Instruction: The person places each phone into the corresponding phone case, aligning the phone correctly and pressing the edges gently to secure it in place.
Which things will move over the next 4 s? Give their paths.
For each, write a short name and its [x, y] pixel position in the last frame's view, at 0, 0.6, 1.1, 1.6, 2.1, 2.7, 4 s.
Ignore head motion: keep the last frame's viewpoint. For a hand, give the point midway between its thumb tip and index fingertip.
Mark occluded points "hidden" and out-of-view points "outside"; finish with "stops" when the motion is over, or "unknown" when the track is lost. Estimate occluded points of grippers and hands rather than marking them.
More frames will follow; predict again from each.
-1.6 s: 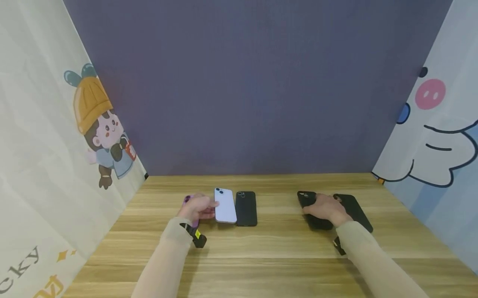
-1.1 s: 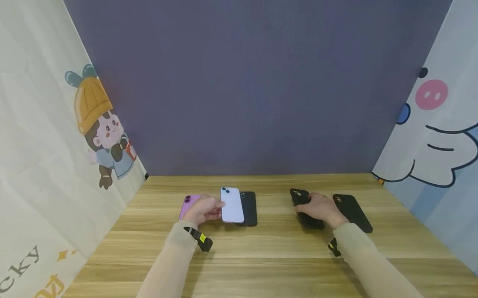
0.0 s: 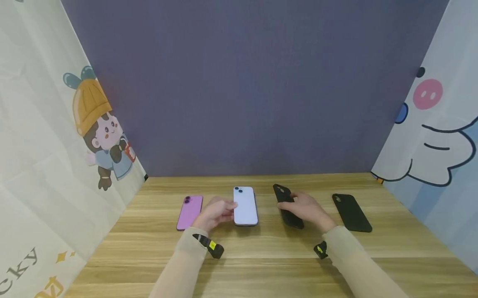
pale lavender phone: [245, 205] [250, 205] [254, 205] [256, 206] [257, 208] [255, 211] [253, 217]
black phone case: [288, 206] [281, 205] [275, 205] [271, 205] [269, 206] [267, 205] [264, 205]
left hand: [240, 208] [245, 209] [249, 208] [253, 208] stops
right hand: [287, 201] [279, 201] [274, 200] [270, 200] [268, 200] [268, 199] [273, 204]

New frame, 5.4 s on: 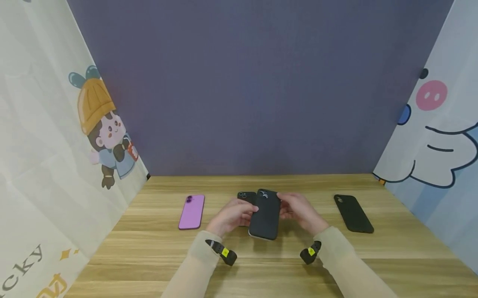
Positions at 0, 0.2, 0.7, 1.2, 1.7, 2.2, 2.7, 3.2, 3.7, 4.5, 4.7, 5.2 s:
pale lavender phone: [252, 230] [253, 232] [252, 233] [253, 239] [253, 233] [260, 232] [252, 223] [251, 218] [252, 219] [252, 219] [251, 219] hidden
black phone case: [265, 214] [266, 215] [267, 217] [269, 223] [270, 218] [276, 217] [272, 211] [264, 207] [264, 209] [261, 209] [261, 208] [258, 202]
left hand: [261, 214] [260, 215] [262, 216] [263, 219] [264, 217] [261, 223] [254, 210] [248, 201] [247, 203] [245, 201] [244, 201] [242, 197]

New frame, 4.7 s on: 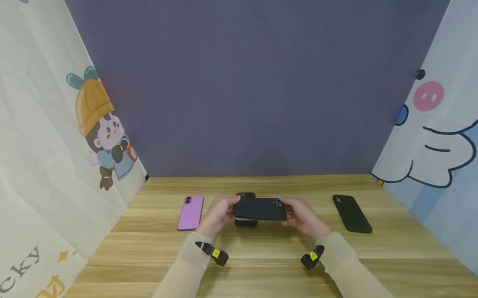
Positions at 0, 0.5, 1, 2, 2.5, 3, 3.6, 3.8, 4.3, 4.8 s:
left hand: [243, 201] [241, 198] [242, 203] [241, 207] [242, 208] [243, 205] [246, 209] [246, 206] [249, 209] [255, 210]
right hand: [279, 203] [275, 203] [280, 200] [280, 201] [283, 206] [285, 206] [285, 202] [284, 202] [276, 208] [278, 212]

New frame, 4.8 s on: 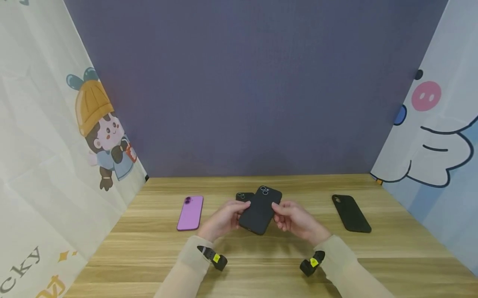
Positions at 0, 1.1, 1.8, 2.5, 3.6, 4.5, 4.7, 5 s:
black phone case: [261, 210] [260, 205] [264, 205] [268, 203] [269, 207] stops
left hand: [254, 210] [255, 211] [259, 212] [261, 218] [242, 215] [214, 214] [206, 215] [199, 213]
right hand: [278, 212] [268, 213] [271, 210] [275, 209] [276, 212] stops

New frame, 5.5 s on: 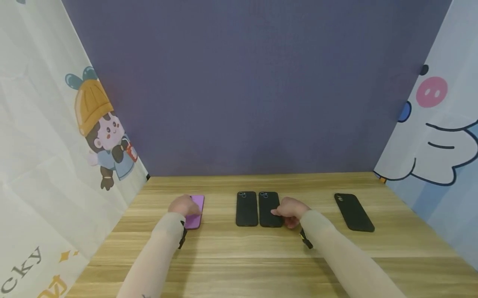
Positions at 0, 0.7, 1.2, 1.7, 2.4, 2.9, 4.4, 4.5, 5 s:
left hand: [195, 210] [192, 211] [191, 212] [191, 212] [186, 213] [187, 209] stops
right hand: [279, 217] [279, 217] [279, 214] [290, 213] [332, 209] [355, 209] [355, 212] [351, 211] [349, 207]

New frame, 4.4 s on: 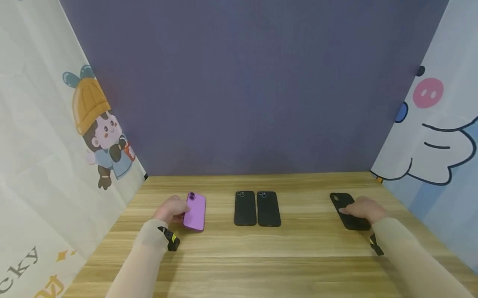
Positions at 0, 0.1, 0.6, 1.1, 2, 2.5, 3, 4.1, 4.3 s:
pink-purple phone: [195, 212] [196, 212] [196, 210] [201, 209] [216, 206] [225, 204] [234, 206] [248, 203] [249, 204]
black phone case: [350, 211] [349, 211] [347, 209] [333, 205] [308, 206] [300, 204] [293, 202] [279, 201] [275, 202]
left hand: [187, 211] [188, 210] [189, 209] [195, 211] [211, 209] [221, 209] [230, 210] [244, 208] [244, 208]
right hand: [352, 212] [349, 210] [347, 207] [335, 209] [312, 211] [304, 209] [296, 209] [280, 209] [278, 209]

